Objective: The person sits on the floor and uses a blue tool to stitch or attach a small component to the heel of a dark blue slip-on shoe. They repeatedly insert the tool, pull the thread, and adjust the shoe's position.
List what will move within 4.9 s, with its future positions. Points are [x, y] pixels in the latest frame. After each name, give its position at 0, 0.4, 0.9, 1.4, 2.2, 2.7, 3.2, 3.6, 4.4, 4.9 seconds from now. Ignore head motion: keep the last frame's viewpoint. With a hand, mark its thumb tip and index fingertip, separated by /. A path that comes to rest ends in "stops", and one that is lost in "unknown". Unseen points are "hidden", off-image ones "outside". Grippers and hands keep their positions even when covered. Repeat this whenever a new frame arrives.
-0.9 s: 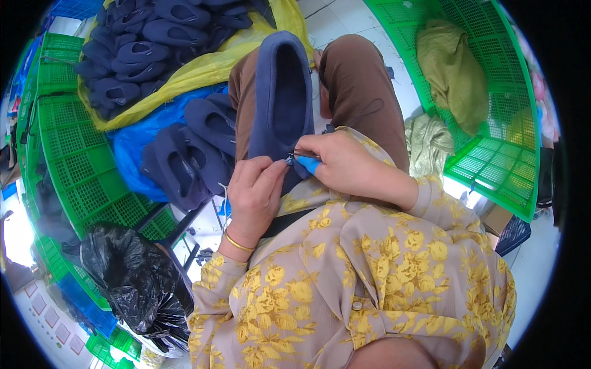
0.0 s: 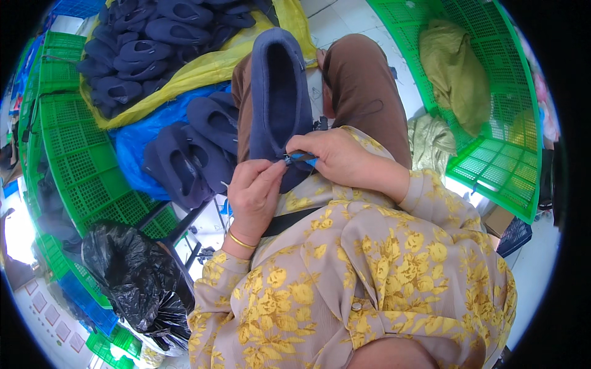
dark blue slip-on shoe with bow: [281, 106] [279, 107] [280, 104] [282, 108] [283, 107] [282, 108] [278, 108] [280, 105] [282, 104] [295, 90]
small dark thread snips: [304, 157] [295, 164] [286, 162] [330, 140] [304, 174] [305, 174] [294, 174] [295, 166] [292, 158] [305, 136]
left hand: [279, 172]/[281, 164] [278, 175]/[280, 167] [277, 177]/[281, 168] [279, 172]/[276, 166] [278, 174]/[277, 166] [277, 177]/[276, 170] [275, 177]/[276, 170] [276, 174]/[275, 168] [286, 176]/[287, 169] [290, 176]/[293, 169]
right hand: [308, 157]/[293, 150] [304, 158]/[290, 142] [298, 157]/[280, 152] [311, 149]/[305, 139] [312, 174]/[309, 167] [313, 180]/[308, 166] [306, 174]/[297, 161] [307, 170]/[298, 154] [291, 165]/[281, 148] [266, 135]/[248, 130]

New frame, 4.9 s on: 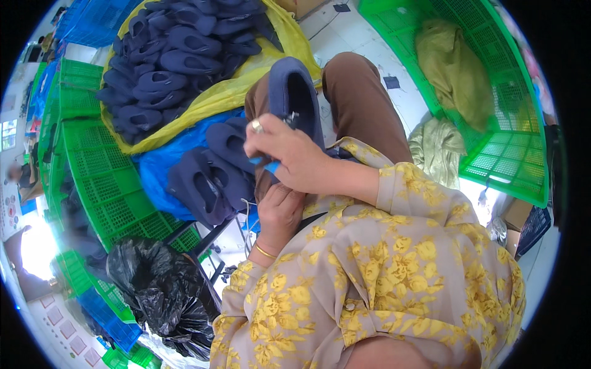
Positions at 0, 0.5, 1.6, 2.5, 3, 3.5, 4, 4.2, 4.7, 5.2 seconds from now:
dark blue slip-on shoe with bow: [297, 113] [288, 115] [307, 153] [316, 153] [316, 155] [325, 157] [322, 150] stops
small dark thread snips: [307, 154] [317, 122] [443, 169] [364, 125] [358, 174] [359, 168] [351, 166] [350, 170] [392, 128] [352, 147]
left hand: [299, 191]/[301, 183] [272, 159]/[281, 150] [299, 118]/[294, 104] [320, 109]/[320, 115] [324, 112]/[324, 115] [338, 142]/[336, 119] [322, 144]/[317, 137] [323, 147]/[319, 143] [312, 138]/[310, 129] [315, 132]/[315, 125]
right hand: [273, 155]/[256, 152] [292, 134]/[291, 131] [442, 165]/[441, 166] [348, 131]/[346, 124] [348, 168]/[356, 160] [352, 169]/[353, 161] [341, 169]/[344, 161] [339, 173]/[345, 165] [379, 126]/[383, 117] [345, 149]/[344, 149]

